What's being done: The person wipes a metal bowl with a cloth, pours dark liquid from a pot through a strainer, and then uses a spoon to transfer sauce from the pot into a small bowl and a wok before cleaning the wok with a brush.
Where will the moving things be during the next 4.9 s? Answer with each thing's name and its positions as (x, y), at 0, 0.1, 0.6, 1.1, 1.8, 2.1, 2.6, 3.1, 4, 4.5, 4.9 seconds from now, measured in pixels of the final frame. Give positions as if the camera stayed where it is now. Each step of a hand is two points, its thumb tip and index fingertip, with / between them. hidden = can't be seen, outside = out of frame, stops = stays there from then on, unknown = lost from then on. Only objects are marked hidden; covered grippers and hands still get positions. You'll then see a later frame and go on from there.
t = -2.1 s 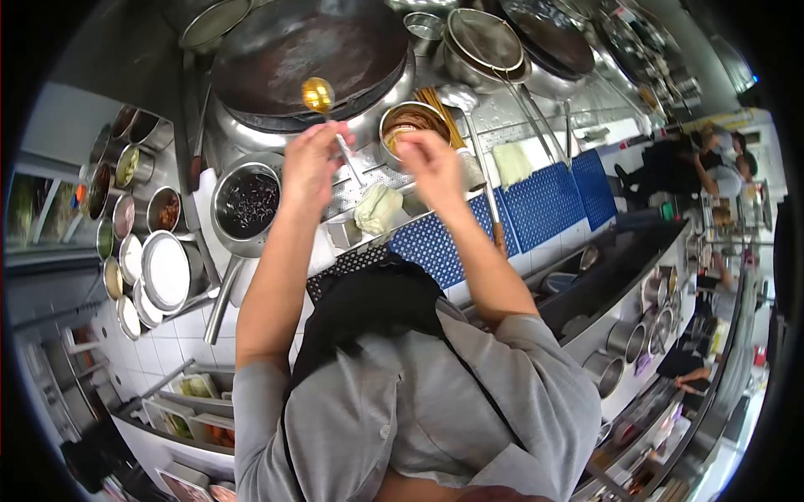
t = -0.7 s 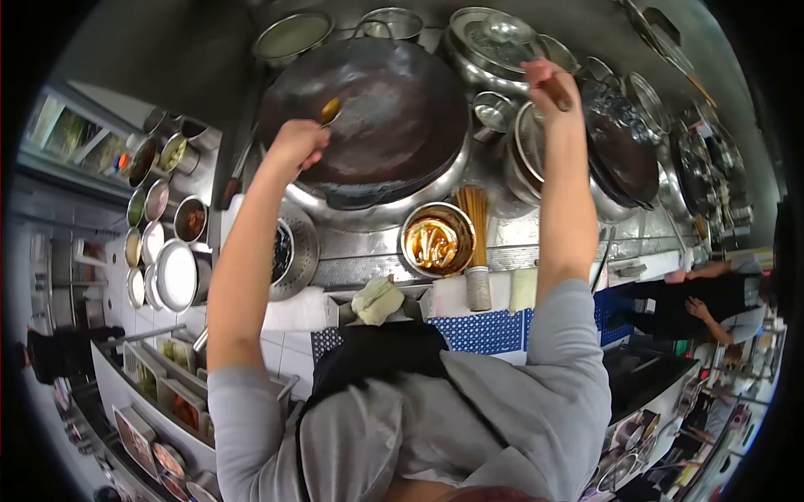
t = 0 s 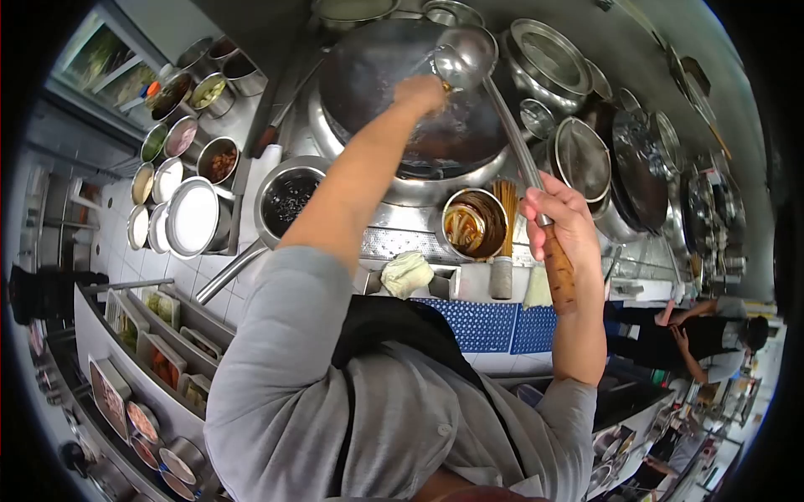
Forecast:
small metal spoon: (446, 87) (447, 78) (416, 69) (421, 94) (415, 112) (407, 112) (421, 112) (418, 112) (412, 112) (414, 109) (389, 102)
long ladle with wooden handle: (514, 138) (529, 135) (580, 84) (592, 99) (580, 124) (578, 90) (579, 95) (511, 179) (548, 254) stops
bamboo wok brush: (504, 238) (504, 238) (504, 238) (504, 238) (504, 238) (504, 238) (504, 238) (504, 238) (509, 241) (480, 125) (441, 107)
left hand: (435, 95)/(430, 90) (433, 90)/(430, 86) (404, 82)/(400, 92) (404, 100)/(403, 107) (400, 104)/(396, 99) (385, 113)/(380, 110) (416, 114)/(402, 107) (416, 117)/(411, 113) (389, 111)/(392, 107) (386, 102)/(383, 100) (375, 102)/(373, 100)
right hand: (532, 189)/(518, 173) (535, 186)/(528, 165) (568, 103)/(568, 104) (601, 103)/(575, 93) (564, 136)/(563, 125) (570, 97)/(569, 100) (618, 120)/(585, 102) (521, 234)/(530, 208) (507, 283)/(524, 260) (503, 159)/(504, 135) (468, 123)/(461, 108)

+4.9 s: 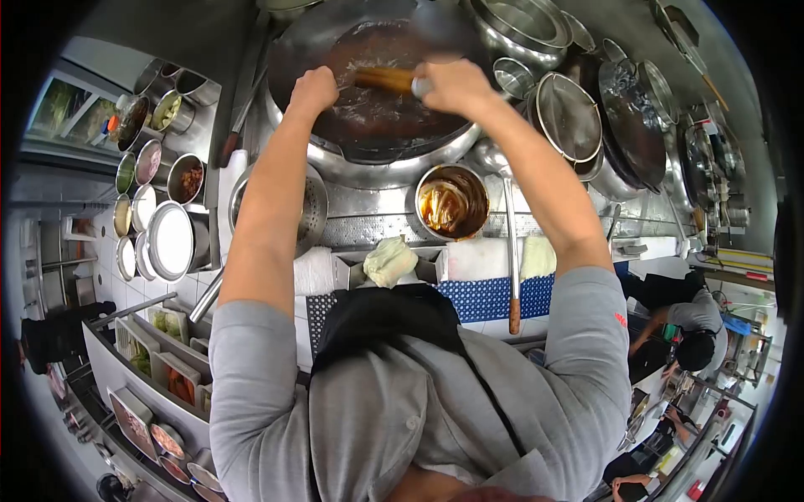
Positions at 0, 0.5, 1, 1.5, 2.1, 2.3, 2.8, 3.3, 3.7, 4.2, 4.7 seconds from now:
bamboo wok brush: (400, 82) (404, 79) (401, 84) (414, 82) (394, 88) (390, 72) (379, 90) (394, 92) (389, 94) (421, 82) (419, 84)
right hand: (429, 94)/(420, 79) (425, 104)/(426, 90) (419, 99)/(420, 89) (435, 98)/(433, 84) (424, 105)/(423, 94) (418, 109)/(417, 94) (408, 115)/(408, 102) (425, 106)/(419, 91) (418, 118)/(416, 104) (449, 96)/(449, 87) (438, 112)/(438, 99)

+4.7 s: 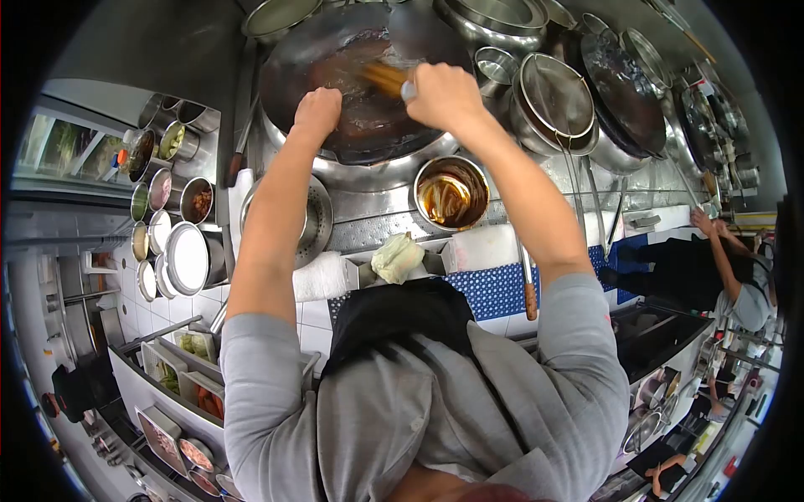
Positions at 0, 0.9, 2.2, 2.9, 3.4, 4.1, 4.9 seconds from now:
small metal spoon: hidden hidden (347, 94) (337, 80) (314, 79) (332, 83) hidden
bamboo wok brush: (397, 83) (397, 89) (405, 83) (412, 107) (527, 179) (536, 213) hidden
left hand: (330, 104)/(329, 105) (326, 94)/(328, 99) (334, 98)/(330, 100) (315, 93)/(316, 98) (312, 101)/(319, 94) (325, 96)/(345, 103) (224, 178)/(233, 175)
right hand: (416, 105)/(415, 93) (429, 101)/(426, 86) (432, 89)/(429, 79) (439, 119)/(440, 110) (534, 227)/(551, 210) (533, 234)/(544, 234) (379, 104)/(387, 110)

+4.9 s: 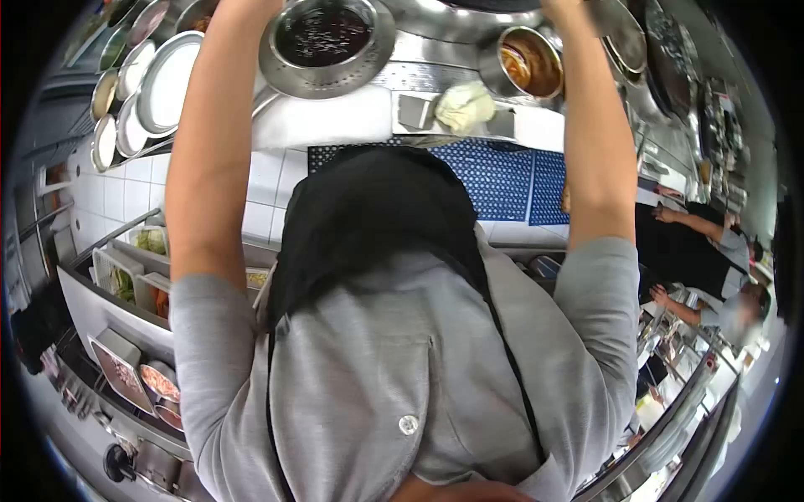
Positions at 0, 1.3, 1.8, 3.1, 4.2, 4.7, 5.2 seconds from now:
small metal spoon: hidden (494, 44) (502, 90) (437, 40) (548, 95) (473, 35) (477, 40)
steel pot of dark liquid: (323, 34) (318, 27) outside outside stops
left hand: outside (278, 46)/(279, 53) outside outside/(159, 1) (454, 57)/(445, 57) (329, 88)/(330, 89) (309, 48)/(317, 49)
right hand: outside (502, 85)/(492, 88) (511, 129)/(500, 131) (440, 79)/(429, 84) (556, 136)/(543, 128) (506, 76)/(487, 68) (502, 87)/(484, 70)

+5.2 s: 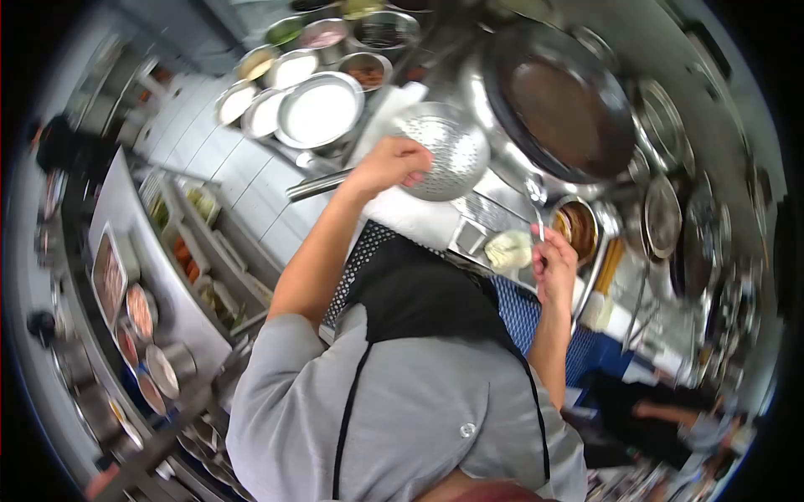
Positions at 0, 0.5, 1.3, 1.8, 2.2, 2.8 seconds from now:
small metal spoon: (538, 203) (568, 269) (619, 321) (596, 334) (579, 337) (476, 212)
metal bowl with brown sauce: (573, 231) (573, 231) (627, 221) (570, 78) (582, 108) (575, 130)
left hand: (429, 159)/(431, 160) (546, 212)/(541, 211) (601, 197)/(600, 199) (545, 62)/(543, 59) (569, 93)/(558, 80) (486, 83)/(486, 77)
right hand: (540, 245)/(533, 228) (556, 302)/(553, 288) (596, 343)/(598, 331) (570, 357)/(574, 345) (555, 359)/(559, 344) (482, 217)/(477, 209)

